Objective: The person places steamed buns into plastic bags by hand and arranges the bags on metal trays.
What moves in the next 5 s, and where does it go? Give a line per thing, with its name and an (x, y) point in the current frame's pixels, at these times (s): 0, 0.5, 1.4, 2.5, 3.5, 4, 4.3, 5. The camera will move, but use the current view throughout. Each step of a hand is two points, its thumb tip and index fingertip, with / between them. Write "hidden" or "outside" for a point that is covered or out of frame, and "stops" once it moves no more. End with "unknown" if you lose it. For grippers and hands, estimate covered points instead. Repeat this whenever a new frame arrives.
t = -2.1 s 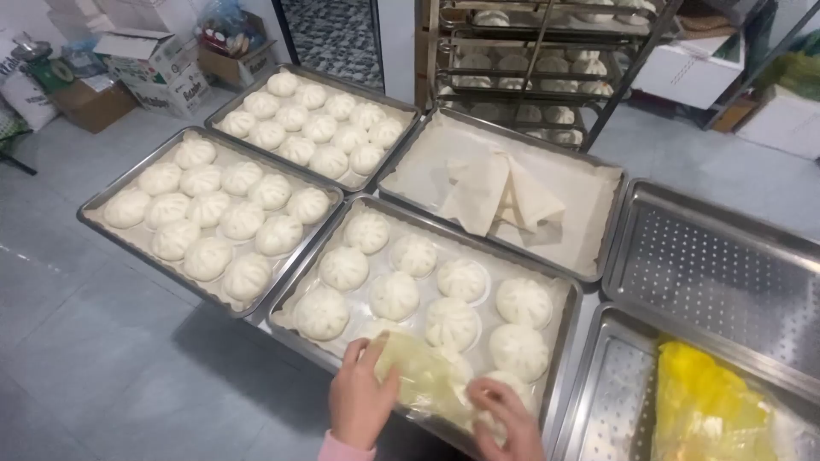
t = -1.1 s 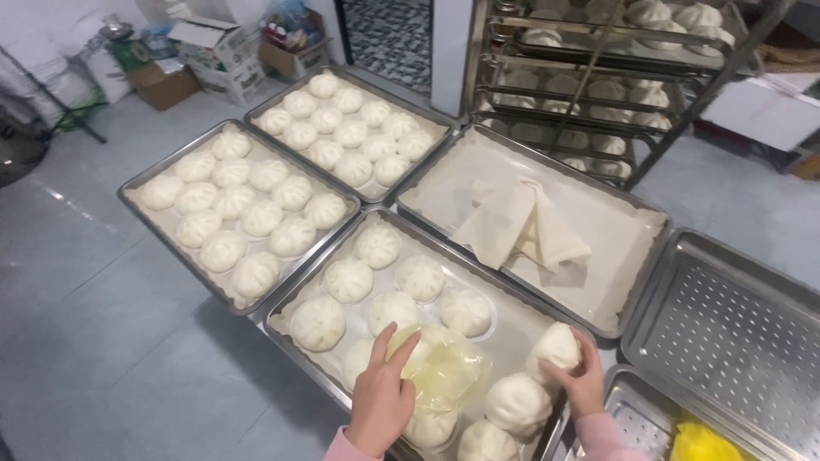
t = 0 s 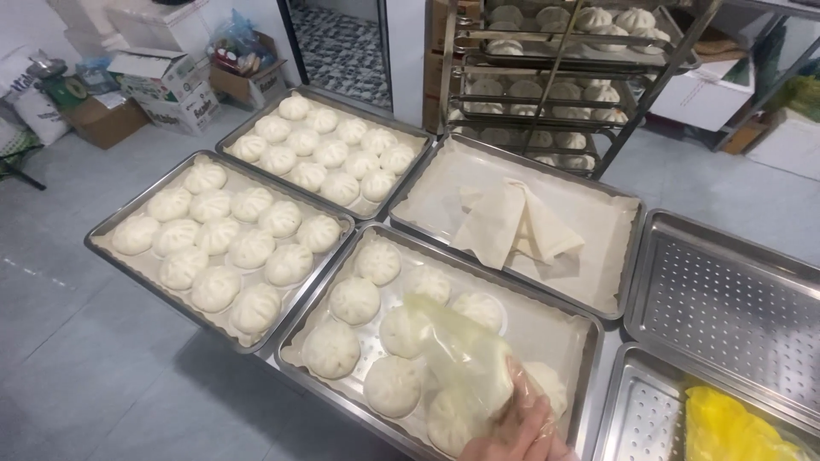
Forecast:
thin yellow plastic bag: (461, 359) (465, 362) (473, 393) (466, 405) (457, 403) (437, 421) (448, 419) (453, 383)
white steamed bun: (496, 365) (462, 340) hidden hidden hidden hidden hidden hidden
white steamed bun: (534, 439) (534, 439) (534, 439) hidden (556, 405) (462, 387) (446, 406) hidden

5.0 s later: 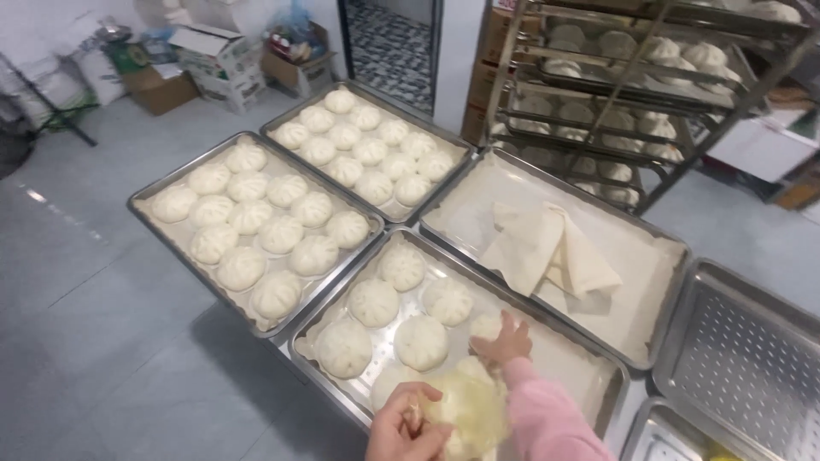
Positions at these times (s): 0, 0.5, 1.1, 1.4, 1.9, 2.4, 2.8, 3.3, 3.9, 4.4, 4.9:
thin yellow plastic bag: (466, 410) (468, 422) (469, 447) (449, 415) (449, 412) (489, 428) (485, 446) (467, 448) (505, 428) outside outside
white steamed bun: (487, 333) (541, 352) (478, 416) hidden hidden hidden hidden hidden hidden hidden hidden
white steamed bun: (489, 380) (489, 380) (489, 380) (493, 378) (496, 375) (524, 391) (571, 416) (463, 449) (510, 414) hidden hidden
left hand: (445, 422)/(440, 402) (451, 416)/(433, 423) (476, 418)/(470, 414) (425, 359)/(420, 361) (428, 367)/(419, 370) (485, 384)/(470, 389) (483, 409)/(466, 413) (459, 454)/(459, 449) (492, 374)/(494, 362) outside outside/(634, 428)
right hand: (474, 340)/(503, 311) (554, 345)/(556, 343) (453, 425)/(452, 399) (462, 380)/(470, 364) (480, 390)/(493, 354) unknown

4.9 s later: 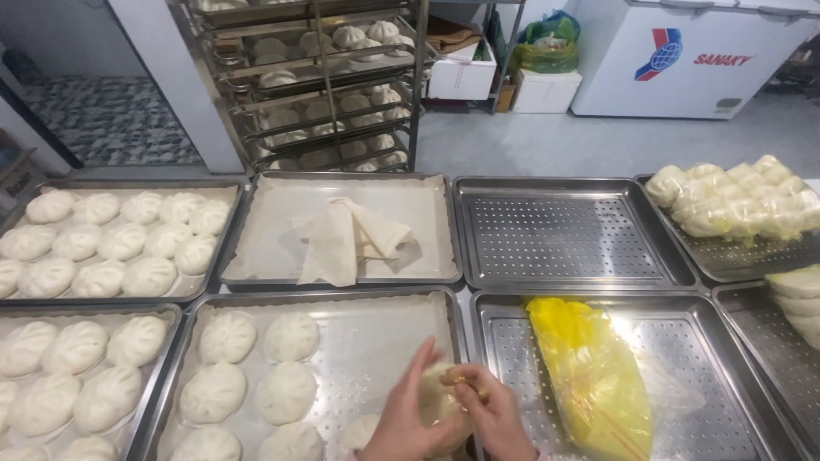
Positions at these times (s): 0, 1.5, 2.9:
left hand: (463, 413)/(434, 341) (420, 365)/(422, 372) (454, 400)/(448, 399)
right hand: (456, 387)/(450, 371) (472, 381)/(456, 383) (459, 393)/(460, 399)

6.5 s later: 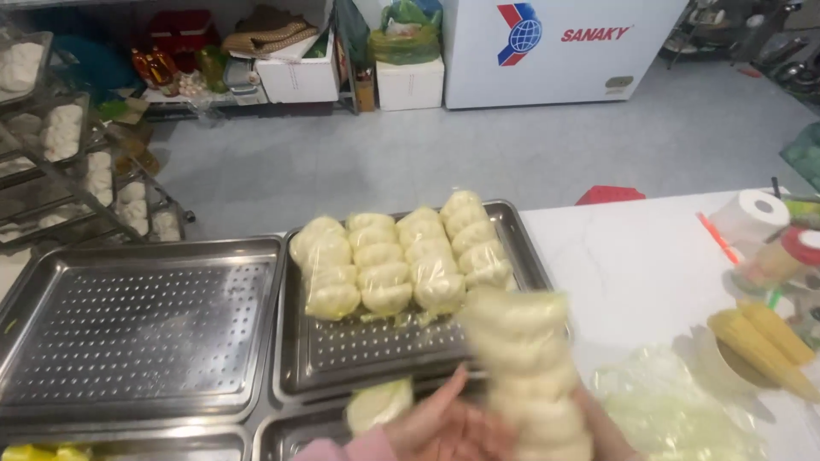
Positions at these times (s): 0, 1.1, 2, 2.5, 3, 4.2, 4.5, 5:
thin yellow plastic bag: (525, 378) (499, 232) (456, 265) stops
pack of yellow plastic bags: (45, 453) (45, 453) (45, 453) outside outside outside outside outside
left hand: (463, 366)/(511, 440) (388, 282)/(379, 257) outside unknown
right hand: (519, 415)/(510, 358) (529, 230)/(521, 238) (344, 390)/(338, 384) outside outside outside outside outside

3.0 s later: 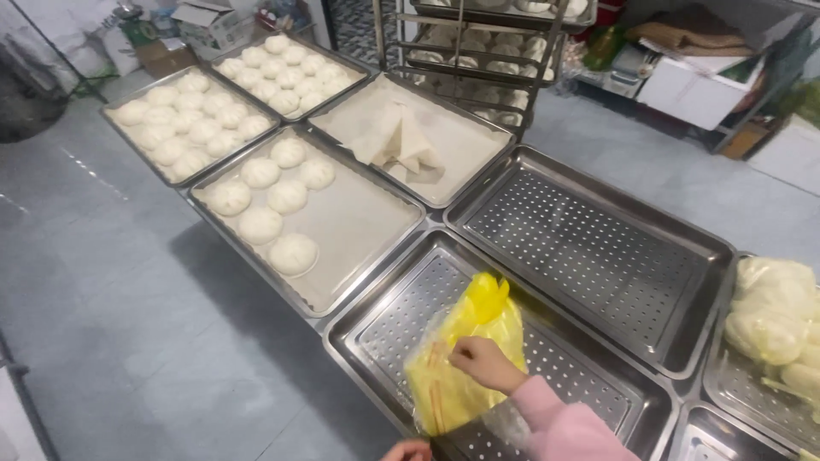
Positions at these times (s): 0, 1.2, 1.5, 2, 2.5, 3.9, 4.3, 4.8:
pack of yellow plastic bags: (468, 359) (473, 376) (479, 379) (476, 378) (484, 376) stops
thin yellow plastic bag: hidden hidden hidden hidden (583, 379) outside outside outside
left hand: (422, 441)/(431, 438) (472, 426)/(480, 402) (469, 447)/(474, 410) (463, 451)/(473, 414) (531, 419)/(528, 403) outside outside outside
right hand: (453, 353)/(461, 365) (509, 368)/(503, 373) (559, 296)/(557, 281) (496, 348)/(505, 359) (580, 336)/(602, 324) outside outside outside

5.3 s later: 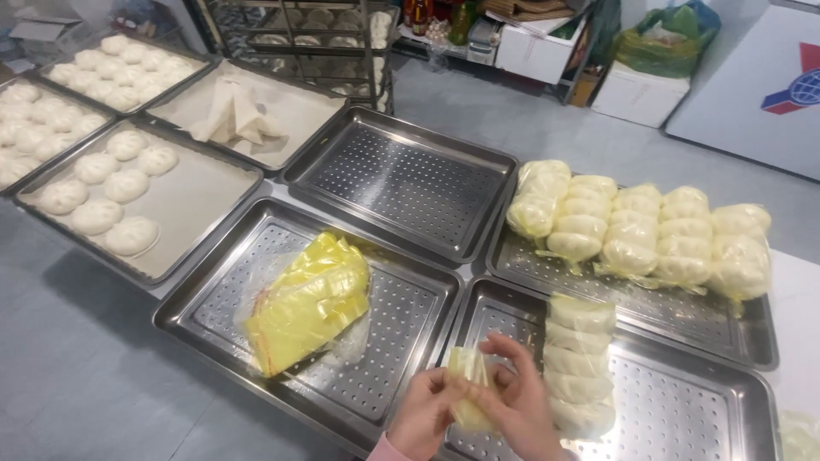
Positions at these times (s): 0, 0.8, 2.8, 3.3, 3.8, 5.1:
white steamed bun: (131, 236) (131, 236) (131, 236) (130, 245) (146, 228) (25, 264)
thin yellow plastic bag: (470, 387) (480, 402) outside (9, 326) outside outside
right hand: (469, 391)/(491, 337) (489, 386)/(488, 351) (48, 415)/(1, 408) (94, 255)/(65, 230) (82, 230)/(95, 202) outside

